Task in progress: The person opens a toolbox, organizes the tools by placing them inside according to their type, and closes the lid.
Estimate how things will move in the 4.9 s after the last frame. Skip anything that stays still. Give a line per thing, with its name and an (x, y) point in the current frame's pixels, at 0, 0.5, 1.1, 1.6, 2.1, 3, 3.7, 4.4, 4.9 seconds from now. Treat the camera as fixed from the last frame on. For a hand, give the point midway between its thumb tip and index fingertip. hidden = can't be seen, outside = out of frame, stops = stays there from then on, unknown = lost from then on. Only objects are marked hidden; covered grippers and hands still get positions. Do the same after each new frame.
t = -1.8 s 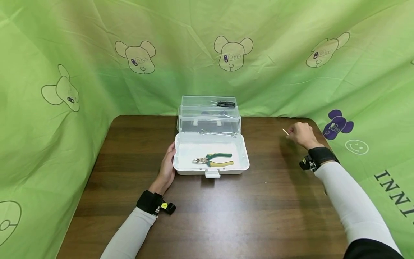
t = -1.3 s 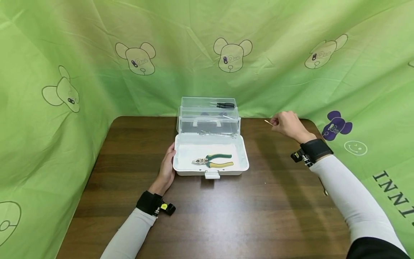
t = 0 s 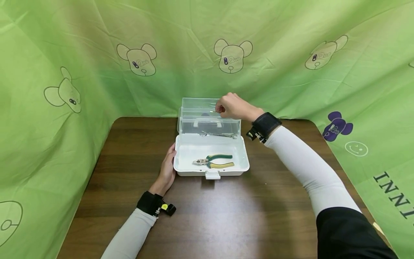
right hand: (228, 112) (221, 116) (220, 117) (221, 114) (229, 112) (256, 113) (282, 126) (310, 145) (324, 167)

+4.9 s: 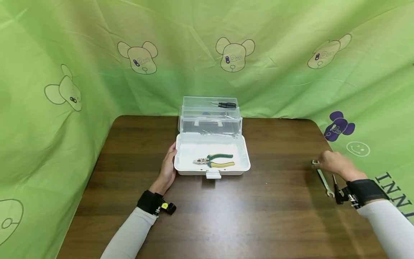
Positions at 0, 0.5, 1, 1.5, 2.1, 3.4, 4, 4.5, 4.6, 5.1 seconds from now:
silver open-end wrench: (323, 179) (323, 179) (323, 178) (322, 178) (321, 179) (321, 179) (319, 177) (311, 170) (308, 168) (296, 153)
right hand: (325, 167) (325, 173) (327, 173) (328, 172) (323, 171) (325, 171) (329, 171) (315, 167) (311, 165) (297, 155)

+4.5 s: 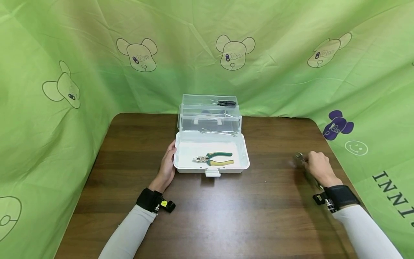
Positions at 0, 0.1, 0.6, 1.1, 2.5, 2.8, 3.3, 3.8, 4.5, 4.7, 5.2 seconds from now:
silver open-end wrench: (309, 168) (307, 166) (295, 152) (279, 139) (218, 127) (214, 131) (214, 134) (215, 136) stops
right hand: (313, 165) (310, 164) (296, 153) (280, 142) (221, 131) (217, 135) (218, 137) (217, 139) (215, 138) (215, 138) (220, 136)

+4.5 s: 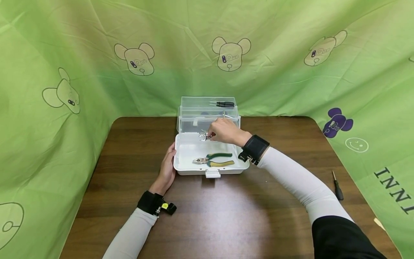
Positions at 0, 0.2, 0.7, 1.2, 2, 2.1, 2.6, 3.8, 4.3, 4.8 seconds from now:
right hand: (213, 139) (214, 139) (219, 136) (238, 135) (285, 142) (292, 143) (321, 153) (343, 187) stops

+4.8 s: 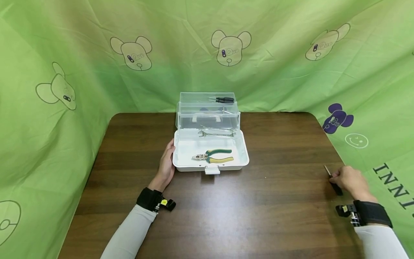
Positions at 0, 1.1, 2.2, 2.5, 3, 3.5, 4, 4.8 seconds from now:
black-handled screwdriver: (333, 181) (311, 163) (280, 131) (271, 123) (258, 114) (240, 102) (220, 97) hidden
right hand: (342, 182) (316, 163) (285, 134) (277, 126) (268, 116) (252, 102) (230, 97) unknown

